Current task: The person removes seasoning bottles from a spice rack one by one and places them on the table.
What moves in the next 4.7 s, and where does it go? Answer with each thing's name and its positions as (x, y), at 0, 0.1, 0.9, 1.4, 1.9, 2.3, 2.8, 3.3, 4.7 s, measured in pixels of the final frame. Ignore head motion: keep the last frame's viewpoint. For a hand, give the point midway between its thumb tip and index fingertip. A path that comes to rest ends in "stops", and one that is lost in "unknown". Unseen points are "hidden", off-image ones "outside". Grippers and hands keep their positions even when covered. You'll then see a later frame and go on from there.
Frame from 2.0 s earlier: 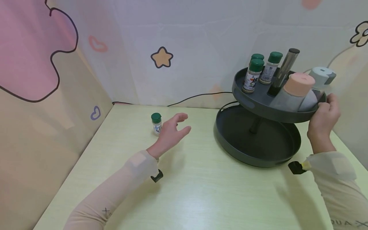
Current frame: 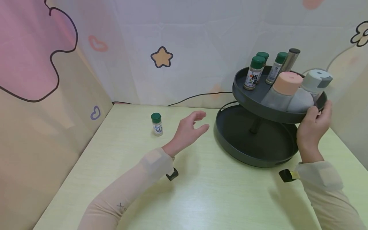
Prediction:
left hand: (207, 119) (208, 119) (220, 117) (222, 116) (224, 116) (227, 113) (232, 109) (237, 106) (251, 98)
right hand: (312, 101) (312, 101) (309, 103) (319, 105) (315, 105) (313, 107) (312, 106) stops

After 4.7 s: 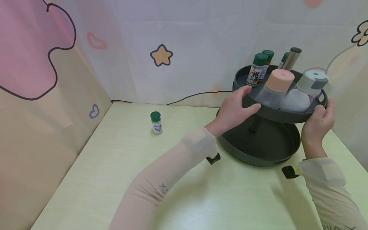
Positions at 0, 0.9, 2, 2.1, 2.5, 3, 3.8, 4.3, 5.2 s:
clear seasoning bottle with pink cap: (275, 89) (275, 89) (276, 89) (275, 89) (276, 89) (276, 89) (274, 86) (274, 84) (273, 77)

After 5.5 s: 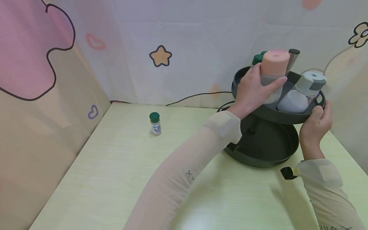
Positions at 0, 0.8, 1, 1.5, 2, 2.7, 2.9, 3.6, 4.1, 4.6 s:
clear seasoning bottle with pink cap: (272, 76) (265, 79) (262, 79) (254, 81) (246, 85) (235, 92) (234, 94) (227, 99) (222, 103) (217, 105)
left hand: (270, 74) (263, 77) (260, 77) (253, 79) (245, 83) (235, 89) (233, 90) (227, 96) (222, 100) (217, 102)

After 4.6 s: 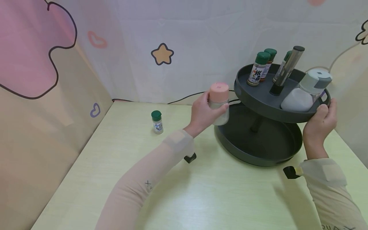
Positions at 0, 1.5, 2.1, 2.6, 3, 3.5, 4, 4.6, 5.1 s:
clear seasoning bottle with pink cap: (219, 104) (203, 114) (198, 116) (192, 117) (188, 117) (184, 118) (180, 119) (175, 120) (174, 121)
left hand: (219, 101) (205, 110) (200, 112) (194, 113) (191, 113) (187, 115) (182, 116) (178, 116) (177, 117)

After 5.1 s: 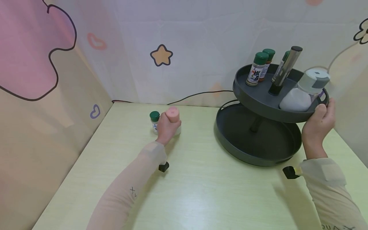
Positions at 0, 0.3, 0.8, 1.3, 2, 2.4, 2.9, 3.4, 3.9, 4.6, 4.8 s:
left hand: (176, 117) (176, 118) (175, 118) (172, 117) (172, 116) (171, 114) (171, 112) (171, 111) (172, 109) (178, 109) (180, 110)

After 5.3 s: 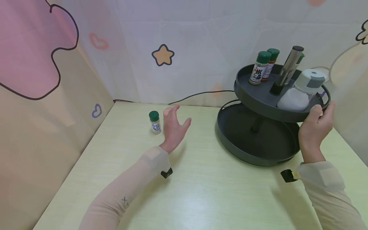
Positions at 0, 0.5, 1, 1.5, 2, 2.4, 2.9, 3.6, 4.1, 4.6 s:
left hand: (186, 112) (189, 114) (190, 116) (192, 117) (193, 119) stops
right hand: (319, 102) (317, 102) (324, 100) (323, 98) (315, 102) (313, 104) (313, 106) (309, 101) (324, 96) (323, 96)

